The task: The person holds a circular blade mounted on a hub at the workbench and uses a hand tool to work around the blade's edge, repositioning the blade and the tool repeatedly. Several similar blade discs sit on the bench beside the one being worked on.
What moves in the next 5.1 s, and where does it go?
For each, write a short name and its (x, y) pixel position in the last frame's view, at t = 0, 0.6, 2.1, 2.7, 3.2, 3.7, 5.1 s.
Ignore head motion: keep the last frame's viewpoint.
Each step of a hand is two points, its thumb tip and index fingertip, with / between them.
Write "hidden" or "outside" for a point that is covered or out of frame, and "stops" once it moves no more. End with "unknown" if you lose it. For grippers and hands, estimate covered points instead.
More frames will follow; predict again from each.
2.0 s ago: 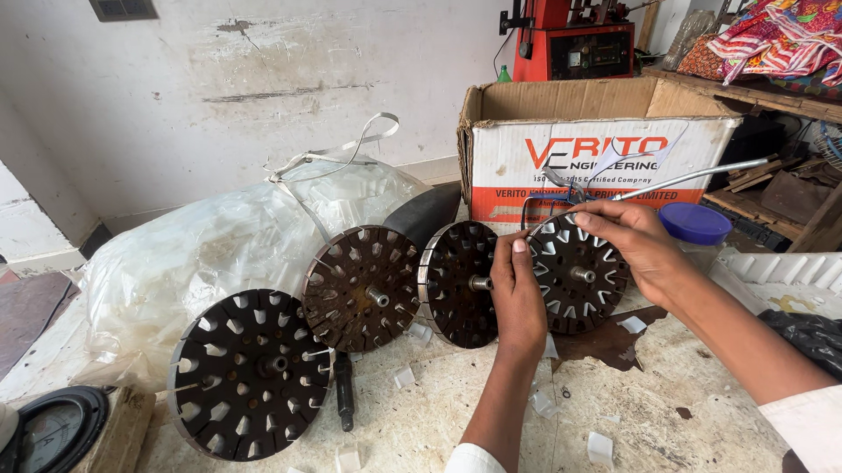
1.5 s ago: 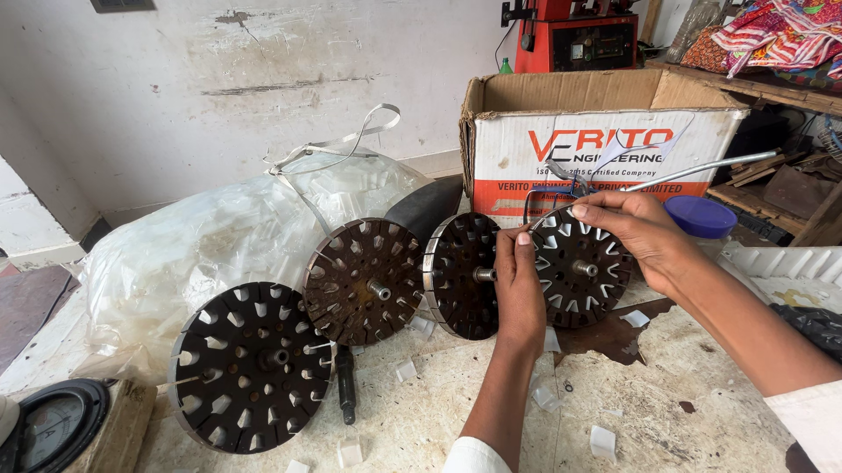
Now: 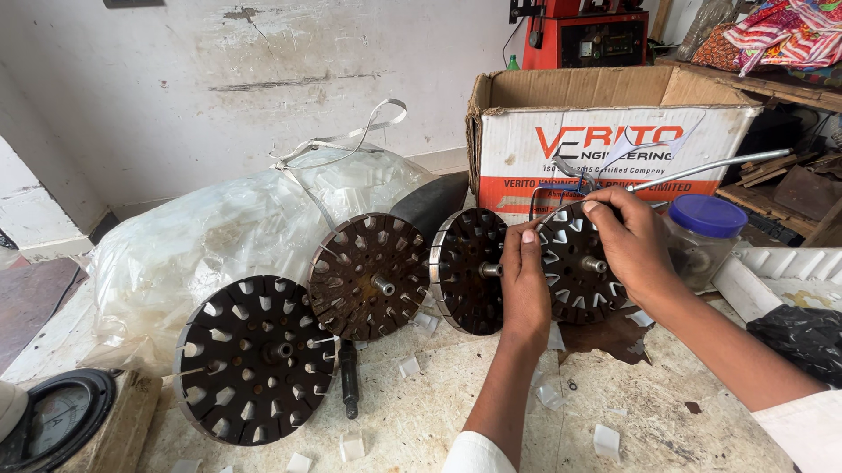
right hand: (588, 205)/(585, 205) (588, 207)/(580, 208) (585, 196)/(582, 210) (588, 203)/(584, 203) (609, 204)/(590, 203) (585, 207)/(581, 209) (587, 209)/(577, 210)

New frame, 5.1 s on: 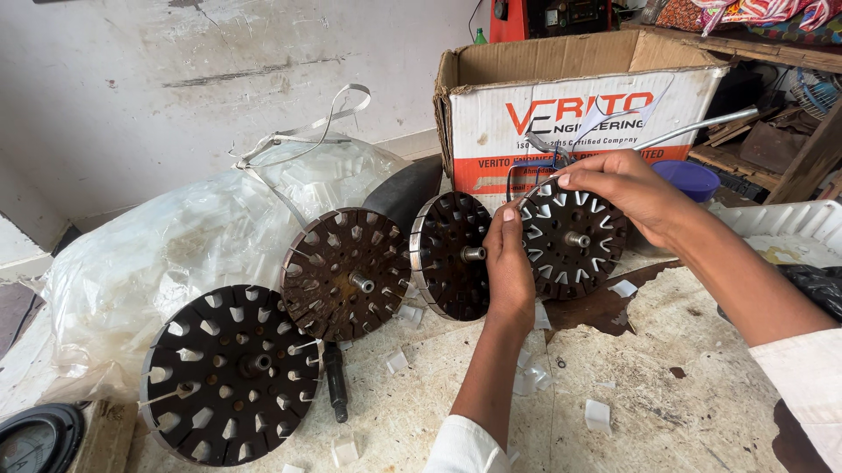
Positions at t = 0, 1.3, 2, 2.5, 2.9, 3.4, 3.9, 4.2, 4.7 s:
right hand: (564, 182)/(554, 184) (556, 199)/(540, 190) (551, 203)/(553, 188) (552, 192)/(562, 187) (548, 190)/(561, 179) (547, 193)/(556, 184) (545, 198)/(540, 189) (548, 195)/(537, 190) (542, 197)/(550, 187)

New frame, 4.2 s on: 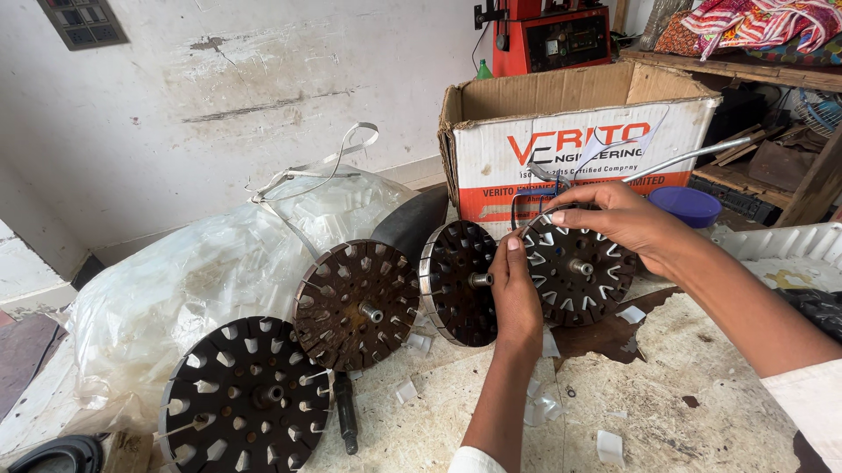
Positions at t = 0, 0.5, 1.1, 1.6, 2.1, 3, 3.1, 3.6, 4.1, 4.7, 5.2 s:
left hand: (508, 237)/(526, 228) (509, 237)/(528, 228) (506, 238)/(521, 226) (498, 238)/(525, 231) (512, 238)/(545, 236) (499, 240)/(529, 231) (496, 239)/(525, 233) (515, 239)/(551, 238) (513, 242)/(536, 228) (516, 239)/(536, 225) (517, 242)/(538, 220)
right hand: (554, 220)/(544, 215) (549, 222)/(556, 212) (536, 223)/(551, 213) (552, 225)/(538, 209) (568, 224)/(553, 214) (531, 239)/(523, 224) (530, 235)/(522, 222) (549, 220)/(531, 215) (552, 226)/(526, 215) (557, 224)/(534, 211) (558, 218)/(535, 210)

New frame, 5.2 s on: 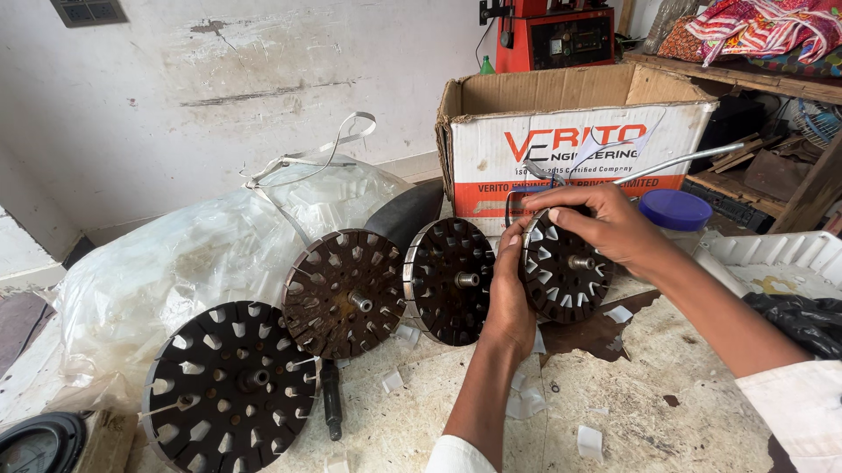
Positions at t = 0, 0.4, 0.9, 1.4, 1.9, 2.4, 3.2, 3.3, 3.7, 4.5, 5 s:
left hand: (511, 239)/(532, 218) (510, 241)/(527, 210) (520, 236)/(524, 232) (495, 234)/(515, 227) (495, 233)/(525, 231) (520, 229)/(536, 212) (509, 235)/(525, 216) (509, 236)/(524, 214) (506, 235)/(520, 234) (516, 241)/(532, 244) (511, 243)/(528, 237)
right hand: (553, 217)/(530, 208) (548, 219)/(535, 209) (544, 226)/(516, 214) (536, 226)/(526, 216) (538, 227)/(520, 217) (550, 217)/(535, 213) (551, 234)/(522, 208) (556, 237)/(522, 204) (529, 251)/(519, 210) (540, 237)/(536, 210) (530, 236)/(529, 211)

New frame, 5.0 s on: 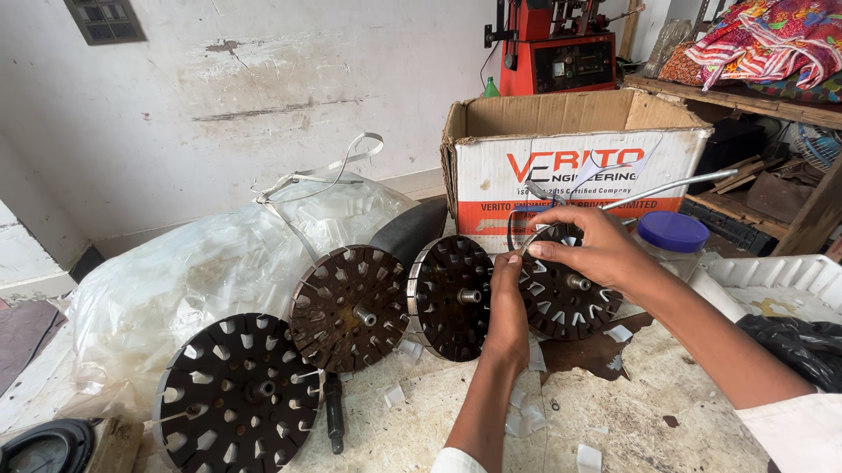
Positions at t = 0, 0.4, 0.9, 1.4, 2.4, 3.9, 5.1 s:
slotted metal disc with white V-shaped inserts: (570, 281) (574, 281) (584, 279) (587, 278) (581, 277) (555, 282) (565, 280)
left hand: (514, 260)/(531, 255) (512, 257)/(511, 248) (523, 252)/(542, 254) (529, 251)/(548, 255) (521, 250)/(539, 259) (503, 252)/(505, 234) (508, 256)/(513, 245)
right hand: (532, 253)/(531, 229) (545, 247)/(532, 232) (554, 244)/(542, 228) (556, 245)/(550, 226) (544, 243)/(543, 229) (528, 287)/(500, 222) (531, 282)/(517, 221)

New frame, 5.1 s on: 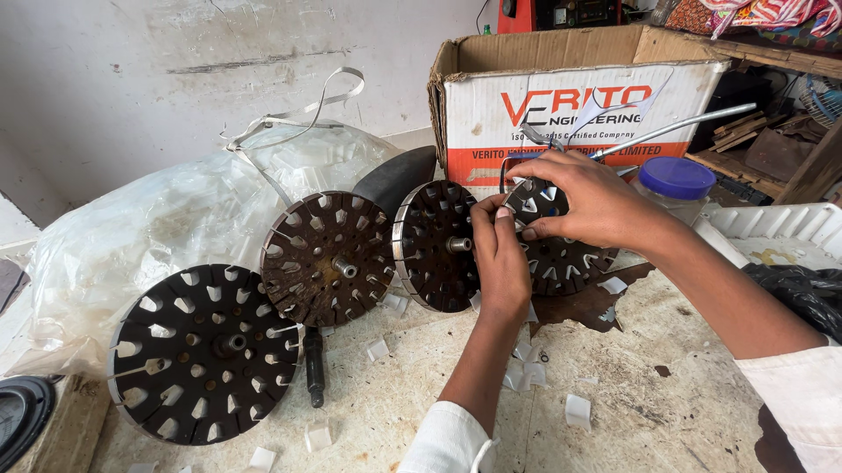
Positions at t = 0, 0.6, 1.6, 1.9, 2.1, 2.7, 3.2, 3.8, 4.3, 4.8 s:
slotted metal disc with white V-shaped inserts: (559, 236) (566, 235) (562, 234) (563, 235) (564, 234) (581, 232) (578, 231) (561, 236) (555, 238) (552, 239)
left hand: (500, 212)/(506, 201) (498, 210)/(513, 204) (498, 210)/(521, 202) (502, 212)/(521, 202) (507, 212)/(518, 201) (541, 213)/(548, 208) (531, 211)/(533, 207) (513, 207)/(517, 215) (502, 211)/(511, 214) (506, 213)/(504, 213)
right hand: (524, 238)/(511, 175) (523, 216)/(521, 175) (522, 215)/(525, 181) (524, 209)/(531, 179) (529, 206)/(535, 178) (569, 195)/(556, 168) (578, 190)/(556, 169) (531, 189)/(519, 178) (526, 193)/(516, 179) (534, 191)/(523, 177)

